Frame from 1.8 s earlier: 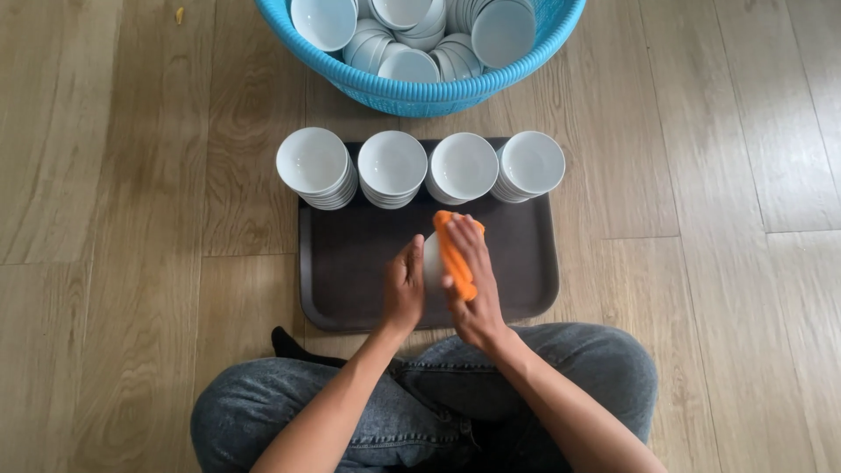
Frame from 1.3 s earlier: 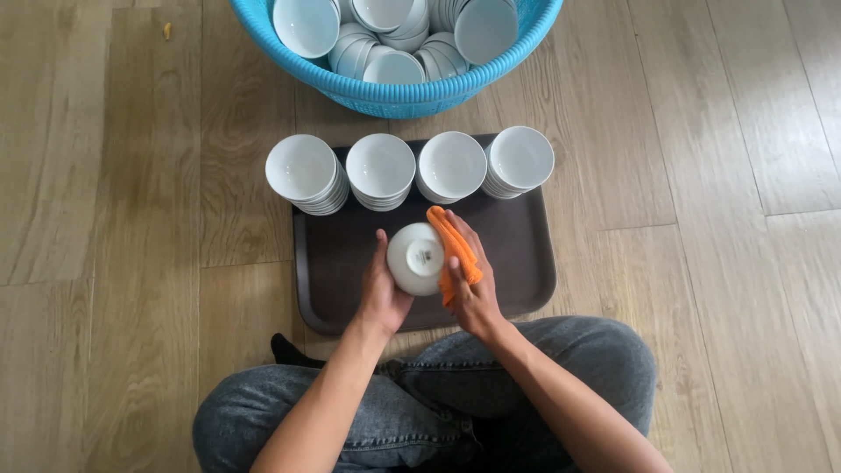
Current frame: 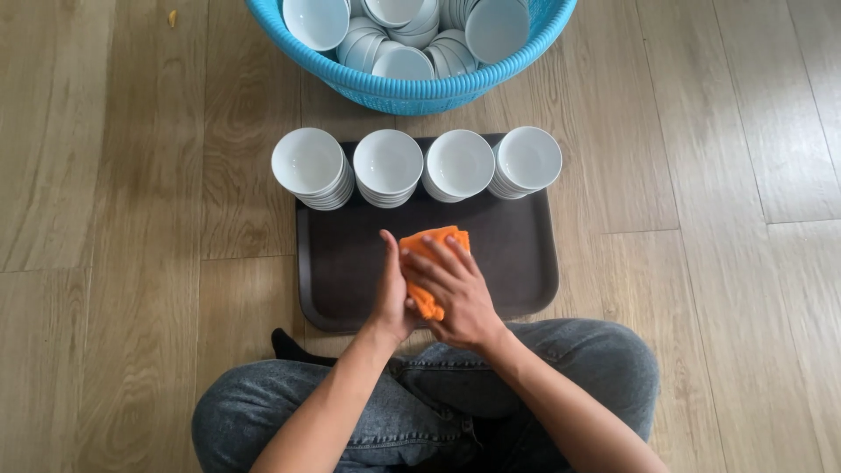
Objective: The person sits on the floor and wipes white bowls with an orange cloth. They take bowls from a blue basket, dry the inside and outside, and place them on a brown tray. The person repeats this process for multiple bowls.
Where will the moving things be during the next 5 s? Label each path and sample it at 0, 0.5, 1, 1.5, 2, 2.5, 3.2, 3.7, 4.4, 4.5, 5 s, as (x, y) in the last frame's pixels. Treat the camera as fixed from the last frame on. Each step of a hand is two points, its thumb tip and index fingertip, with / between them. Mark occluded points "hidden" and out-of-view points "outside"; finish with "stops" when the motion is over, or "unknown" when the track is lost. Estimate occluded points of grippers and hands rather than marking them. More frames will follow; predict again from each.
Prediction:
orange cloth: (432, 267) (443, 269) (449, 269) (448, 253) (426, 278) (462, 270) (478, 257) (422, 259) (443, 293) (459, 281) (416, 274)
white bowl: (415, 256) (406, 241) (412, 242) (417, 242) (427, 251) (435, 277) (449, 250) (407, 252) (413, 259) (425, 262) (413, 259)
left hand: (396, 228)/(445, 240) (367, 218)/(405, 224) (410, 243)/(430, 276) (385, 222)/(409, 226) (371, 224)/(433, 238) (419, 240)/(425, 285) (452, 244)/(441, 220) (393, 217)/(408, 231) (398, 243)/(418, 224) (405, 250)/(427, 226) (392, 235)/(411, 238)
right hand: (406, 305)/(400, 269) (435, 304)/(432, 254) (414, 306)/(420, 247) (425, 280)/(452, 222) (400, 319)/(392, 273) (452, 263)/(439, 231) (471, 234)/(469, 237) (430, 294)/(407, 265) (438, 291)/(424, 274) (455, 268)/(444, 268) (434, 296)/(408, 284)

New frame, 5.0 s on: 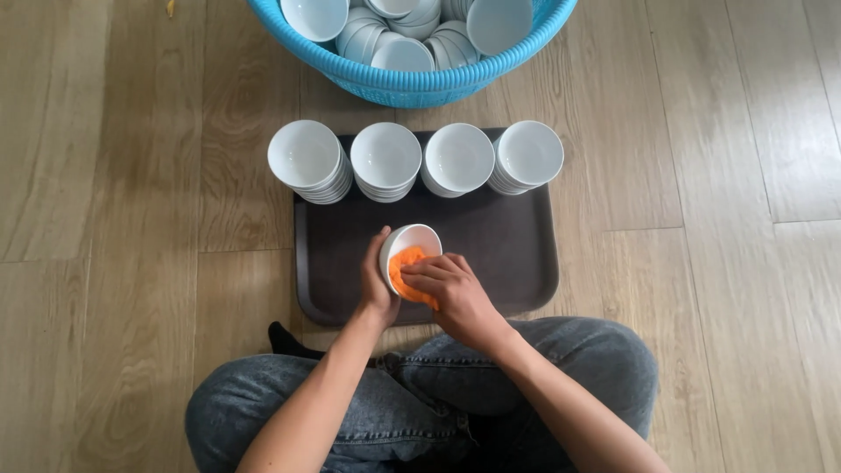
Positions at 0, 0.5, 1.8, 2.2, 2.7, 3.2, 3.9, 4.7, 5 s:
orange cloth: (413, 275) (451, 250) (445, 307) (444, 309) (438, 311) (420, 310) (421, 306) stops
white bowl: (411, 259) (418, 271) (341, 238) (321, 242) stops
white bowl: (499, 22) (499, 22) (499, 22) (499, 22) (499, 22) (499, 22) (497, 20) outside (462, 99)
left hand: (390, 235)/(409, 238) (406, 230)/(434, 248) (327, 255)/(306, 243) (308, 259)/(294, 254) (354, 216)/(330, 201) (497, 50)/(484, 51) (527, 27)/(515, 44) outside (430, 42)/(488, 54)
right hand: (431, 297)/(405, 284) (478, 254)/(447, 241) (423, 272)/(428, 270) (425, 275)/(427, 272) (424, 306)/(420, 278) (431, 305)/(415, 296) (428, 304)/(449, 301) (434, 296)/(413, 288) (426, 305)/(414, 283)

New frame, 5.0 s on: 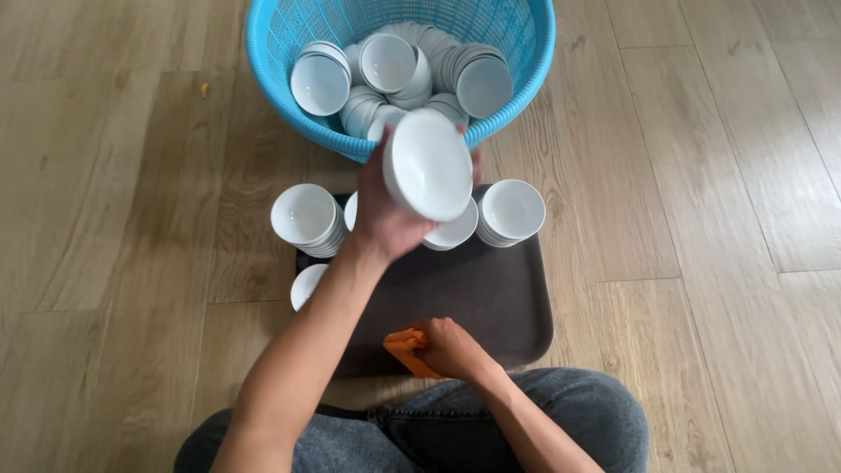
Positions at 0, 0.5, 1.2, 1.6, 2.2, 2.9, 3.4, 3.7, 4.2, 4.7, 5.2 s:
orange cloth: (411, 351) (445, 288) (398, 315) (405, 321) (434, 294) (432, 326) (419, 309) (422, 343) (457, 301) (408, 312) (441, 312)
white bowl: (428, 164) (387, 301) (401, 305) (400, 304) (397, 298) (407, 303) (405, 309) (406, 307) (401, 301) (400, 314) (396, 293)
left hand: (394, 121)/(447, 127) (356, 274)/(380, 273) (385, 268)/(406, 268) (385, 273)/(400, 270) (372, 270)/(398, 257) (375, 280)/(409, 270) (390, 270)/(413, 278) (389, 281)/(411, 277) (368, 278)/(398, 276) (384, 277)/(405, 291) (369, 277)/(390, 274)
right hand: (413, 352)/(403, 330) (436, 295)/(459, 287) (419, 343)/(385, 323) (416, 358)/(391, 318) (434, 315)/(427, 290) (435, 324)/(427, 311) (418, 341)/(385, 316) (415, 333)/(404, 319) (460, 300)/(453, 282) (411, 346)/(380, 317) (452, 310)/(453, 294)

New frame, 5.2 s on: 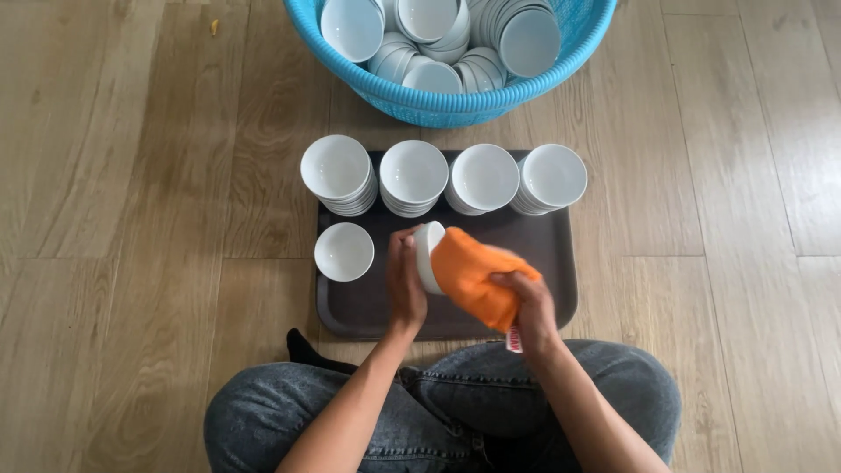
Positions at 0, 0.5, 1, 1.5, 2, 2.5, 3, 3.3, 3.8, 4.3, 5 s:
orange cloth: (480, 279) (506, 292) (506, 252) (439, 278) (497, 269) (497, 267) (444, 284) (448, 291) (466, 278) (480, 282) (482, 263)
white bowl: (432, 258) (453, 272) (465, 269) (444, 253) (454, 262) (459, 276) (428, 250) (457, 266) (459, 279) (438, 254) (456, 278)
left hand: (409, 240)/(428, 237) (446, 238)/(452, 237) (449, 244)/(461, 259) (425, 233)/(450, 244) (429, 236)/(441, 240) (434, 247)/(455, 259) (388, 231)/(422, 228) (391, 238)/(445, 244) (411, 243)/(473, 248) (396, 225)/(429, 232) (428, 244)/(452, 262)
right hand: (492, 278)/(491, 261) (469, 293)/(472, 259) (493, 249)/(495, 226) (432, 318)/(407, 283) (490, 268)/(497, 227) (481, 264)/(477, 232) (431, 321)/(419, 281) (431, 327)/(419, 282) (445, 296)/(446, 253) (473, 300)/(490, 242) (483, 282)/(471, 231)

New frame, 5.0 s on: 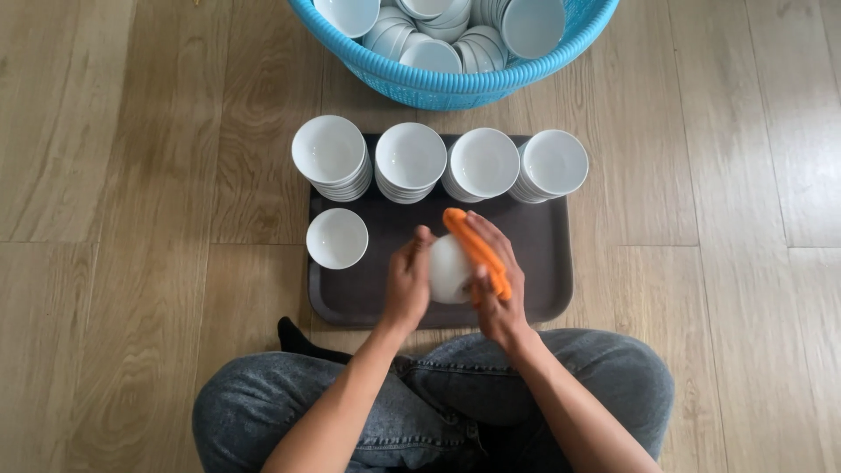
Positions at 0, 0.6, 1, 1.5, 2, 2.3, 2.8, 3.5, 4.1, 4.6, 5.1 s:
orange cloth: (478, 254) (450, 264) (441, 284) (482, 266) (449, 270) (444, 281) (483, 273) (442, 283) (486, 286) (484, 284) (493, 271)
white bowl: (451, 268) (415, 236) (450, 255) (443, 268) (419, 239) (445, 252) (447, 278) (451, 256) (443, 293) (428, 274) (452, 246)
left hand: (423, 234)/(448, 252) (357, 214)/(404, 212) (377, 222)/(443, 231) (388, 218)/(442, 242) (359, 209)/(417, 215) (380, 218)/(447, 234) (396, 221)/(459, 246) (385, 221)/(431, 222) (417, 232)/(429, 286) (390, 219)/(421, 244) (465, 252)/(452, 213)
right hand: (479, 273)/(467, 220) (420, 305)/(444, 246) (412, 322)/(409, 279) (484, 263)/(474, 225) (430, 295)/(440, 249) (423, 312)/(411, 275) (480, 271)/(466, 242) (430, 318)/(411, 273) (485, 264)/(474, 254) (445, 276)/(460, 265) (470, 256)/(469, 243)

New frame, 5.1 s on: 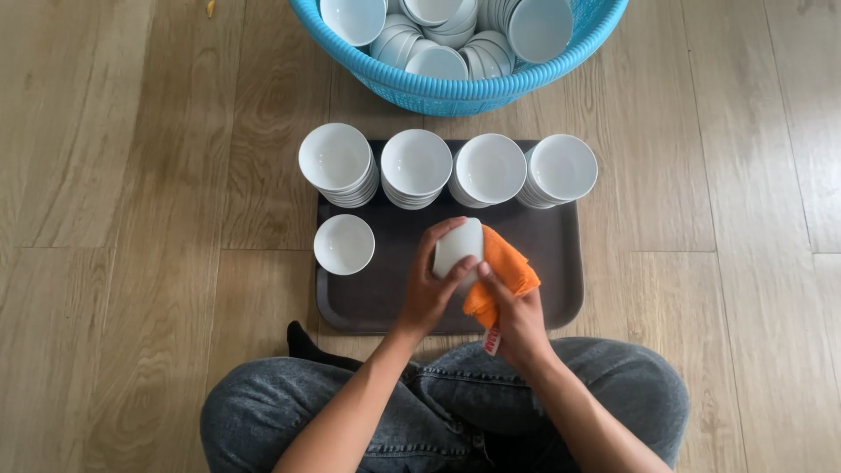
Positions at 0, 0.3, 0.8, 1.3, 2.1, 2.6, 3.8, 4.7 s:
orange cloth: (501, 276) (446, 284) (480, 258) (451, 303) (452, 267) (480, 298) (484, 287) (466, 303)
white bowl: (459, 251) (434, 253) (428, 262) (445, 275) (435, 269) (443, 267) (437, 261) (445, 246)
left hand: (472, 257)/(459, 218) (418, 226)/(442, 215) (414, 215)/(438, 236) (436, 240)/(452, 249) (426, 225)/(442, 242) (452, 263)/(450, 230) (442, 256)/(439, 223) (416, 235)/(411, 230)
right hand: (477, 261)/(477, 248) (445, 303)/(429, 283) (478, 274)/(488, 232) (473, 321)/(441, 306) (443, 289)/(432, 268) (471, 309)/(473, 278) (484, 279)/(478, 265) (464, 264)/(467, 243)

